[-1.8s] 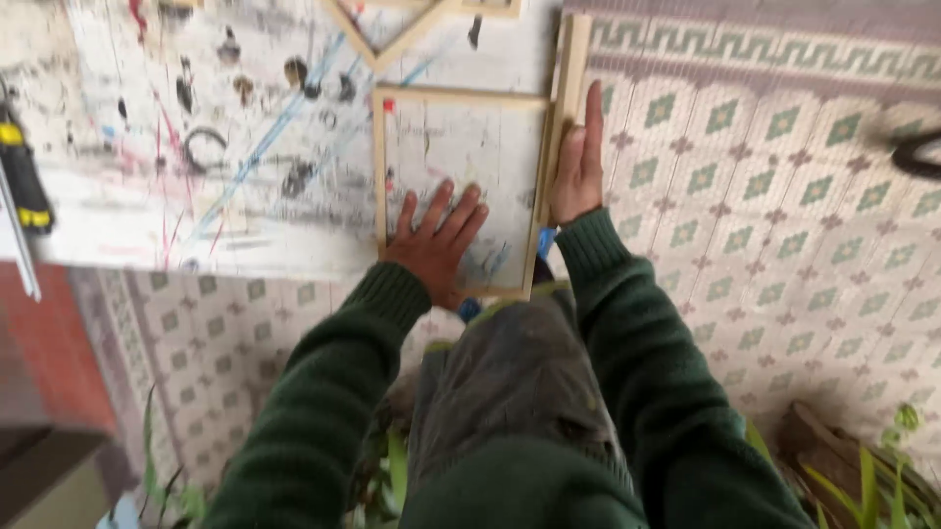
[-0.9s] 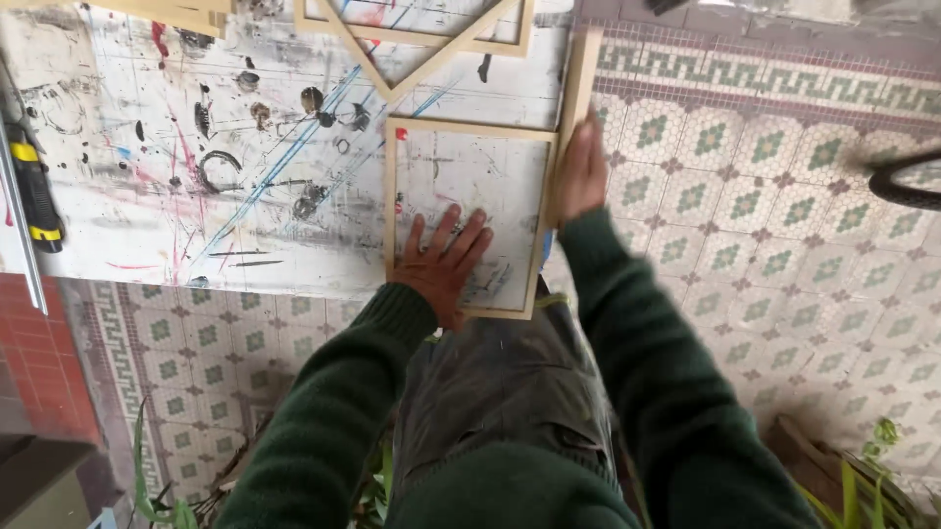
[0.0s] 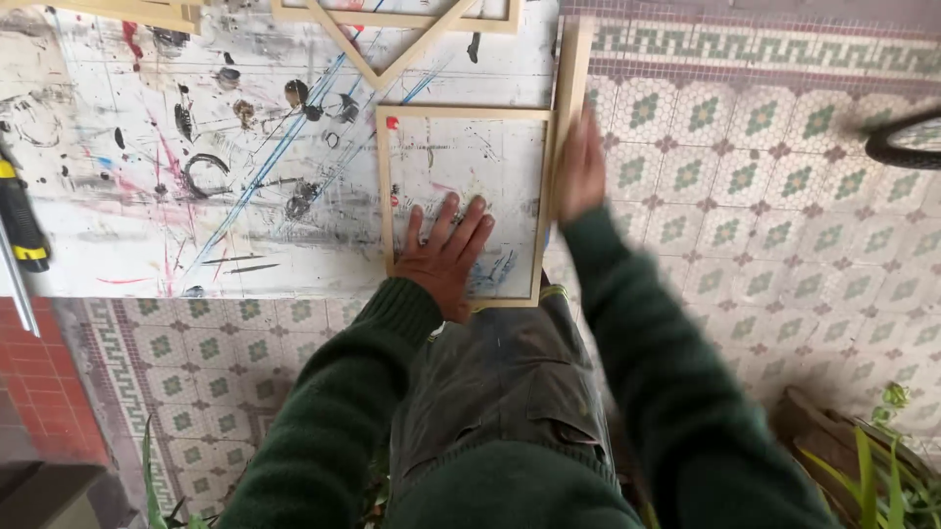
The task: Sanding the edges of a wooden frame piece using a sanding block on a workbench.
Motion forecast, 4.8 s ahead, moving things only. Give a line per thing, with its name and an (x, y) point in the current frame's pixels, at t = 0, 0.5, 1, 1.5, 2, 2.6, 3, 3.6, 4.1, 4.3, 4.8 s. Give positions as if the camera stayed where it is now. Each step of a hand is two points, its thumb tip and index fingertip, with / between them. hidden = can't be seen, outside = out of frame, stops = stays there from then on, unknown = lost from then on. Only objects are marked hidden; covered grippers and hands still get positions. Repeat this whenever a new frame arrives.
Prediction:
rectangular wooden frame: (465, 206) (468, 203) (475, 190) (470, 188) (465, 186) (470, 198) (472, 188) (466, 184) (469, 184) (467, 183) (452, 164)
wooden sanding block: (569, 110) (573, 84) (586, 85) (578, 92) (567, 158) (552, 278) (566, 209) (546, 285) (550, 272) (562, 120) (614, 394)
left hand: (473, 311)/(488, 213) (472, 303)/(489, 211) (470, 304)/(490, 212) (467, 306)/(489, 214) (469, 310)/(487, 213) (468, 299)/(488, 199) (474, 294)/(493, 200) (475, 298)/(486, 197) (474, 306)/(488, 205) (477, 301)/(487, 198) (425, 271)/(442, 210)
right hand: (581, 155)/(579, 128) (589, 118)/(590, 87) (592, 137)/(589, 109) (588, 151)/(569, 138) (574, 199)/(553, 194) (570, 246)/(568, 210) (574, 216)/(577, 175) (546, 267)/(561, 231) (548, 284)/(557, 249) (558, 183)/(568, 138) (600, 416)/(618, 387)

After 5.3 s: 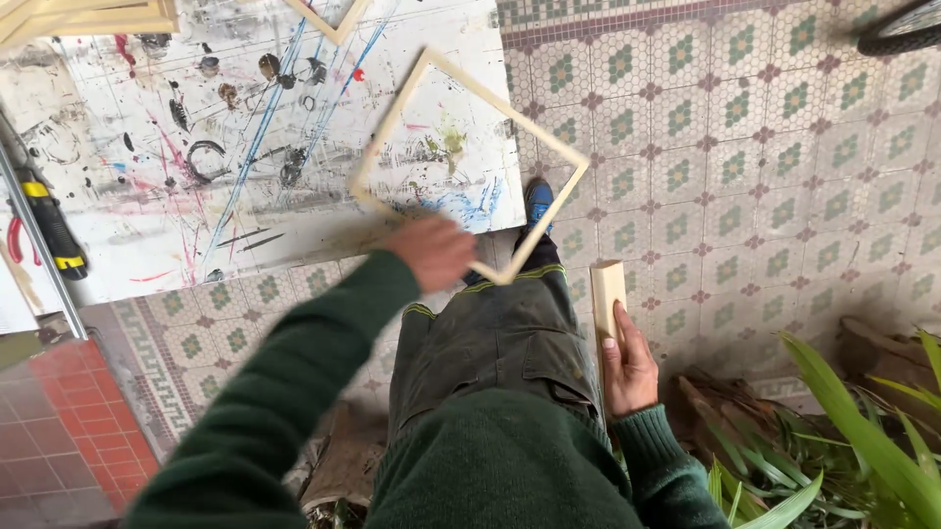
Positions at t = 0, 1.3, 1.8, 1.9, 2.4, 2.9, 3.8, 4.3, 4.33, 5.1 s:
rectangular wooden frame: (470, 165) (454, 174) (450, 179) (451, 167) (457, 172) (456, 175) (455, 171) (456, 162) stops
wooden sanding block: (610, 323) (559, 134) (546, 64) (555, 96) (563, 152) (559, 179) (564, 167) (563, 208) (565, 225) (558, 84)
left hand: (452, 258)/(449, 257) (505, 249)/(484, 150) (496, 250)/(481, 158) (497, 248)/(484, 151) (498, 251)/(488, 149) (506, 245)/(483, 151) (502, 244)/(488, 146) (504, 247)/(484, 144) (503, 247)/(485, 144) (504, 251)/(491, 151)
right hand: (609, 339)/(622, 304) (571, 134)/(563, 104) (561, 96)/(554, 60) (566, 117)/(560, 86) (567, 159)/(569, 122) (570, 166)/(567, 129) (577, 174)/(573, 136) (576, 191)/(571, 156) (576, 191)/(570, 156) (577, 121)/(574, 88)

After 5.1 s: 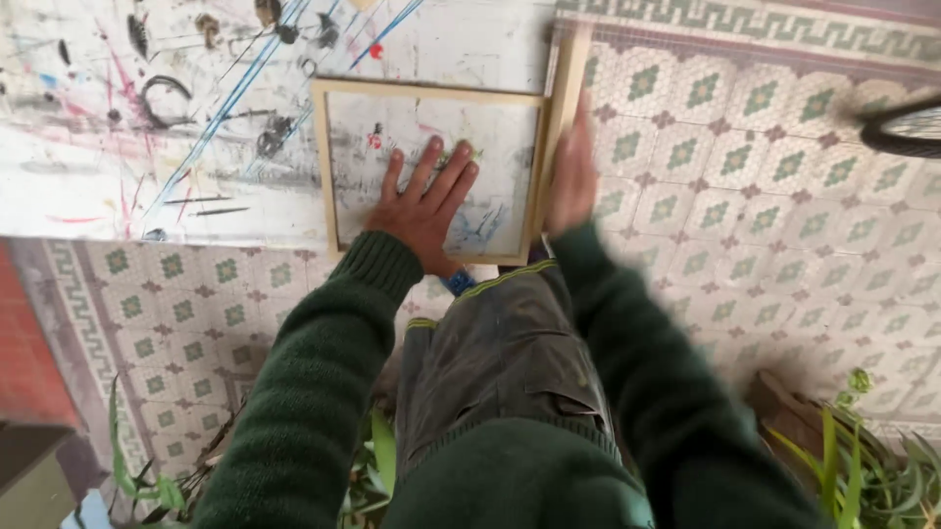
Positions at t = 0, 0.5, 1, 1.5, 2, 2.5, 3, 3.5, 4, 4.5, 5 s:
wooden sanding block: (562, 118) (553, 199) (543, 240) (533, 271) (535, 263) (533, 275) (534, 239) (533, 213) (533, 179) (564, 245) (538, 253)
right hand: (572, 165)/(578, 126) (563, 203)/(572, 163) (558, 229)/(567, 191) (552, 260)/(555, 219) (548, 257)/(552, 219) (536, 262)/(548, 228) (526, 255)/(545, 218) (534, 243)/(536, 205) (546, 221)/(544, 186) (568, 231)/(578, 204) (521, 257)/(552, 217)

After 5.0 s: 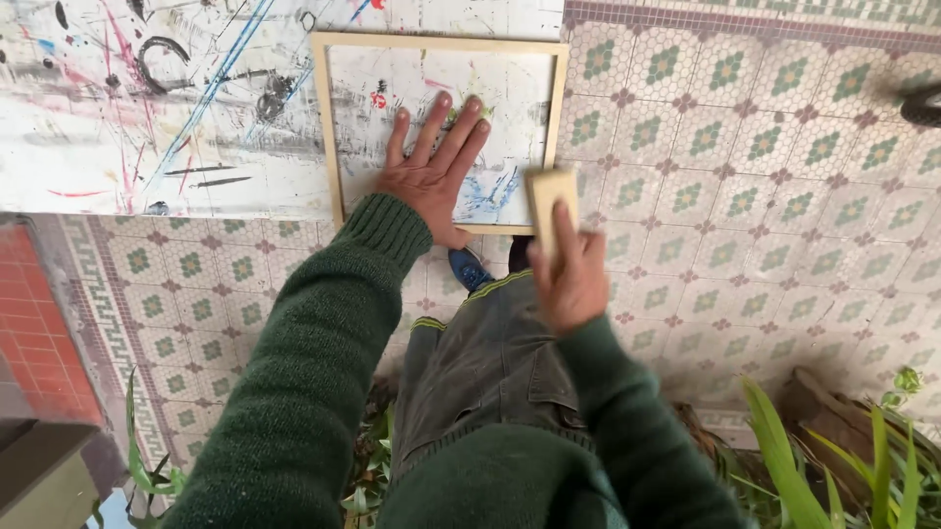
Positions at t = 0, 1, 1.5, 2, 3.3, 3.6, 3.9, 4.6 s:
wooden sanding block: (554, 223) (551, 159) (561, 118) (565, 88) (554, 131) (540, 240) (561, 101) (545, 246)
right hand: (536, 228)/(570, 183) (544, 205)/(559, 158) (549, 164)/(565, 115) (553, 137)/(573, 86) (551, 177)/(560, 130) (543, 251)/(552, 210) (557, 149)/(574, 104) (543, 256)/(551, 211)

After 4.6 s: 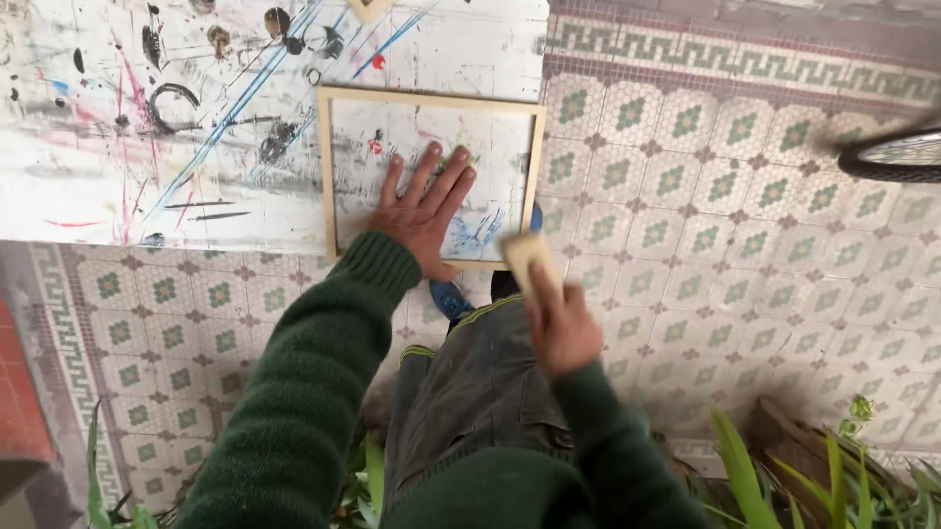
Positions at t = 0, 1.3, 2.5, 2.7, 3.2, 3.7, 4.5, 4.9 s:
wooden sanding block: (532, 279) (522, 288) (548, 106) (527, 279) (526, 277) (529, 280) (529, 234) (533, 223)
right hand: (530, 289)/(537, 248) (521, 291)/(531, 253) (539, 174)/(553, 133) (512, 297)/(537, 251) (516, 289)/(539, 250) (529, 247)/(541, 210) (539, 184)/(556, 145) (551, 202)/(556, 167)

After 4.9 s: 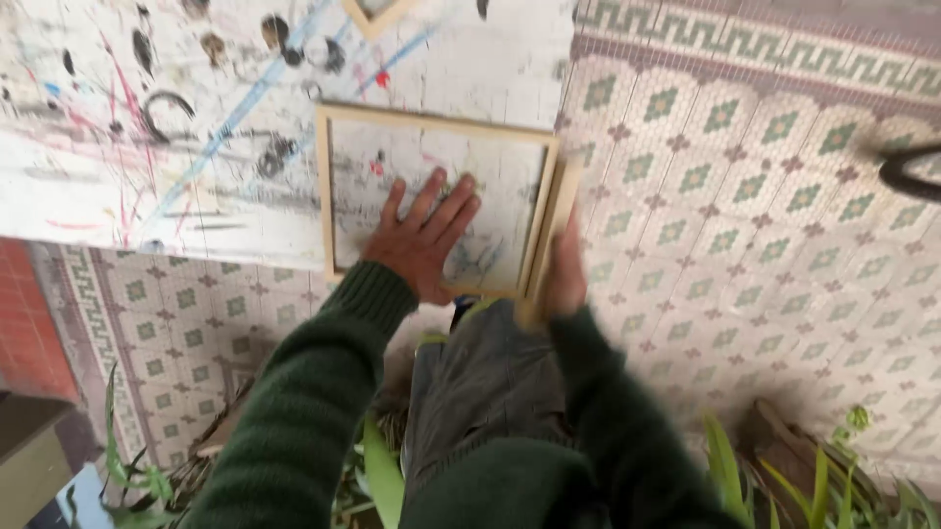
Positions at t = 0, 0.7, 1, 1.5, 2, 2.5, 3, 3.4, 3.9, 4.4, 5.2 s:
rectangular wooden frame: (432, 203) (429, 205) (431, 210) (432, 194) (423, 192) (420, 188) (418, 184) (450, 199) (473, 179) (468, 170) (471, 195)
wooden sanding block: (550, 242) (573, 144) (533, 289) (549, 225) (541, 180) (552, 128) (578, 414) (583, 385) (574, 348) (562, 293) (550, 288)
left hand: (462, 302)/(473, 194) (446, 293)/(472, 196) (451, 303)/(468, 203) (448, 294)/(468, 193) (454, 291)/(463, 186) (445, 285)/(461, 179) (404, 270)/(426, 197) (356, 264)/(353, 262) (467, 287)/(470, 282) (477, 266)/(490, 243) (480, 306)/(494, 203)
right hand: (571, 223)/(579, 183) (577, 159)/(569, 127) (561, 142)/(574, 102) (544, 205)/(555, 158) (532, 197)/(570, 157) (532, 171)/(573, 132) (553, 424)/(587, 399) (570, 397)/(607, 377) (565, 346)/(601, 315) (569, 287)/(582, 248) (566, 228)/(573, 193)

